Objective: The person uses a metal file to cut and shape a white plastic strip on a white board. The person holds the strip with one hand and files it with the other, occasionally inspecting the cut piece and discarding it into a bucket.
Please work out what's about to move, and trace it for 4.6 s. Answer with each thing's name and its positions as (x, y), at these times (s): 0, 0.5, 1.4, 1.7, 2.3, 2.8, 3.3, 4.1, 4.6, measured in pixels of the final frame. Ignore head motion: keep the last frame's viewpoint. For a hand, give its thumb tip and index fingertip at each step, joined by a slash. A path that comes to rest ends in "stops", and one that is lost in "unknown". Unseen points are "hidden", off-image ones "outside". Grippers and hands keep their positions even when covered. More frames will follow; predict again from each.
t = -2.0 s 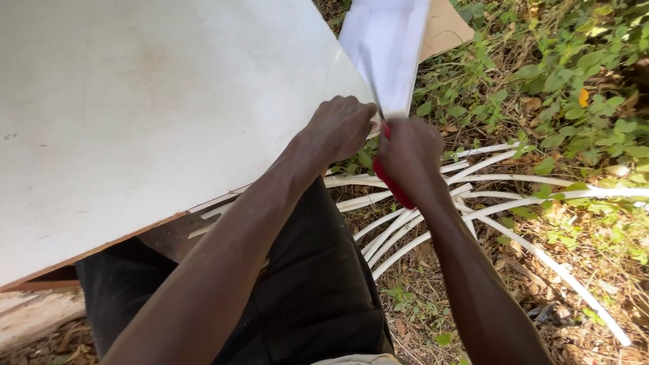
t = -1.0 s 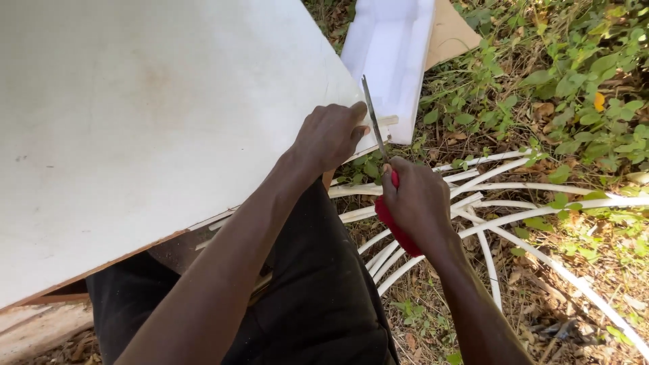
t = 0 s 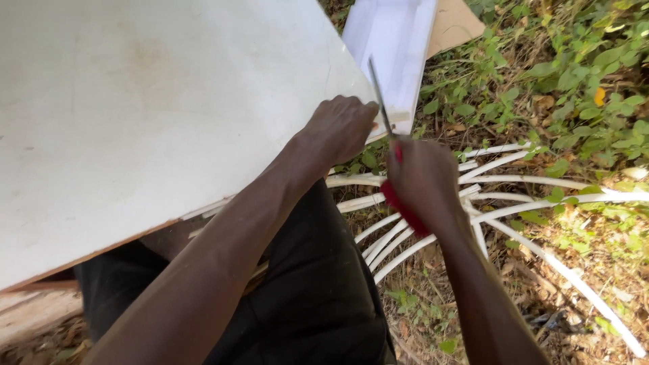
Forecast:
metal saw blade with red cloth handle: (394, 145) (397, 143) (393, 152) (412, 144) (400, 165) (383, 134) (403, 137) (409, 145) (404, 145)
translucent white plastic strip: (389, 118) (388, 107) (379, 107) (379, 104) (379, 104) (379, 104) (394, 109) (400, 115) (396, 116)
left hand: (371, 114)/(370, 108) (365, 116)/(364, 112) (362, 115)/(360, 113) (363, 111)/(358, 111) (364, 115)/(362, 106) (362, 119)/(355, 114) (383, 116)/(382, 107) (395, 108)/(393, 129) (387, 123)/(385, 114)
right hand: (388, 147)/(395, 165) (388, 155)/(390, 159) (389, 161)/(393, 174) (408, 150)/(407, 163) (398, 172)/(402, 192) (379, 140)/(381, 161) (402, 136)/(398, 143) (409, 146)/(410, 171) (403, 146)/(401, 170)

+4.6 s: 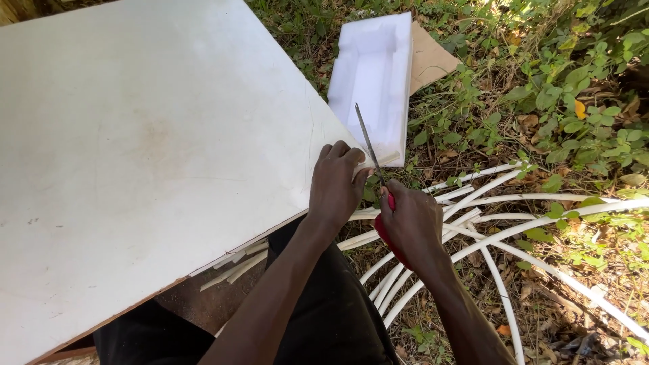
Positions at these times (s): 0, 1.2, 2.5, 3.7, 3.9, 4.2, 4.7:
metal saw blade with red cloth handle: (385, 188) (404, 183) (381, 176) (391, 186) (389, 183) (391, 186) (393, 186)
translucent white plastic strip: (375, 162) (385, 174) (374, 152) (380, 155) (375, 151) (379, 156) (383, 159)
left hand: (368, 169)/(365, 161) (353, 176)/(352, 188) (364, 165)/(365, 165) stops
right hand: (384, 189)/(386, 210) (403, 180)/(401, 195) (380, 185)/(385, 209) (383, 193)/(391, 209) (384, 189)/(390, 202) (386, 188)/(398, 210) (387, 189)/(398, 207)

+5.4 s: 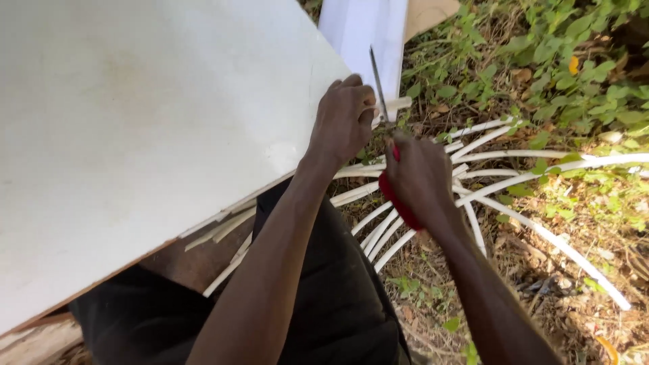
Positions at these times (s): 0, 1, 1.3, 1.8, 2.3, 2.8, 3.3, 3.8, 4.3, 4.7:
metal saw blade with red cloth handle: (391, 140) (391, 144) (398, 154) (377, 125) (388, 142) (392, 164) (402, 151) (227, 183) (143, 119) (134, 114)
translucent white plastic strip: (387, 106) (383, 114) (386, 116) (376, 111) (387, 121) (381, 120) (379, 103) (169, 135) (33, 217) outside
left hand: (369, 115)/(371, 118) (370, 120)/(368, 120) (372, 123)/(374, 125) (370, 121)/(366, 125) (368, 122)/(370, 125) (367, 119)/(369, 124) (365, 111)/(362, 111) (161, 159)/(158, 149) (43, 238)/(30, 238) (1, 266)/outside
right hand: (388, 153)/(387, 177) (389, 148)/(393, 165) (390, 153)/(400, 178) (376, 138)/(391, 155) (382, 150)/(391, 169) (387, 159)/(398, 180) (393, 159)/(403, 180) (229, 169)/(254, 200) (125, 108)/(141, 128) (86, 87)/(108, 25)

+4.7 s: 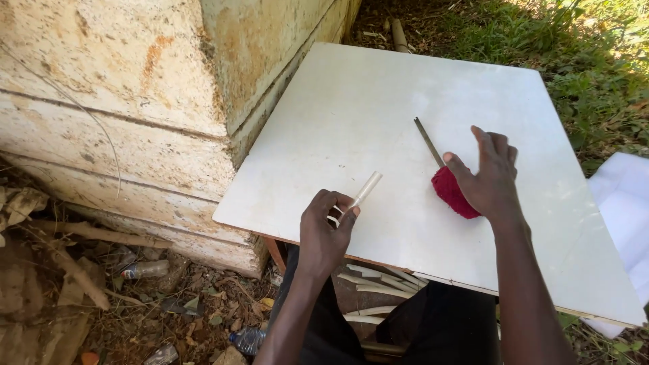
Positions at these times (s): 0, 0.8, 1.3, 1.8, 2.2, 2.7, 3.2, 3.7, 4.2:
translucent white plastic strip: (361, 196) (370, 228) (369, 223) (361, 221) (357, 227) (358, 242) (340, 244) (298, 264) (276, 278)
short clear plastic piece: hidden hidden hidden (374, 226) (370, 224) (373, 233) (368, 252) (303, 243) (282, 249)
left hand: (354, 208)/(352, 207) (368, 234)/(373, 223) (370, 225)/(367, 217) (349, 220)/(366, 207) (353, 235)/(364, 228) (356, 245)/(373, 258) (324, 241)/(348, 244) (276, 242)/(311, 235) (244, 247)/(283, 243)
right hand: (444, 157)/(472, 135) (383, 231)/(375, 222) (385, 225)/(381, 218) (377, 233)/(368, 216) (366, 234)/(370, 221) (374, 240)/(365, 231) (372, 239)/(351, 231) (307, 244)/(302, 230) (291, 253)/(279, 248)

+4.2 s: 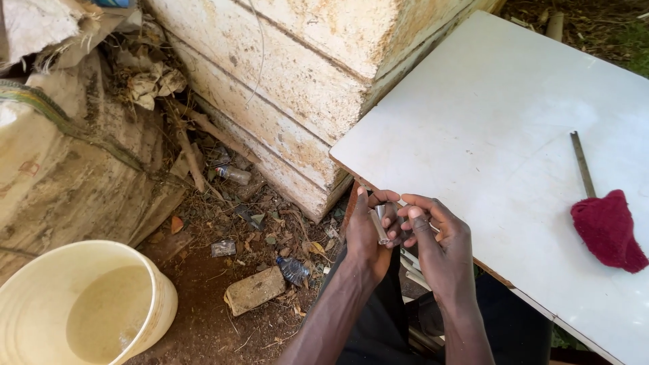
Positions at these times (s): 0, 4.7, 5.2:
translucent white plastic strip: (378, 227) (369, 215) (414, 245)
left hand: (360, 187)/(398, 199) (384, 197)/(382, 221) (433, 233)/(433, 239)
right hand: (413, 211)/(399, 201) (440, 215)/(449, 208) (449, 216)/(454, 203)

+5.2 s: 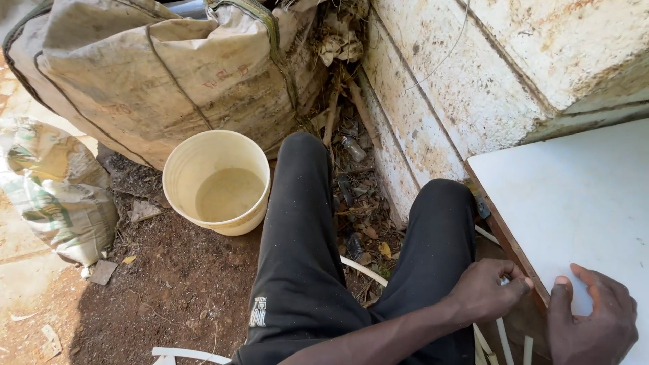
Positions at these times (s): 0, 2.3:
left hand: (534, 280)/(528, 288) (348, 142)/(354, 144)

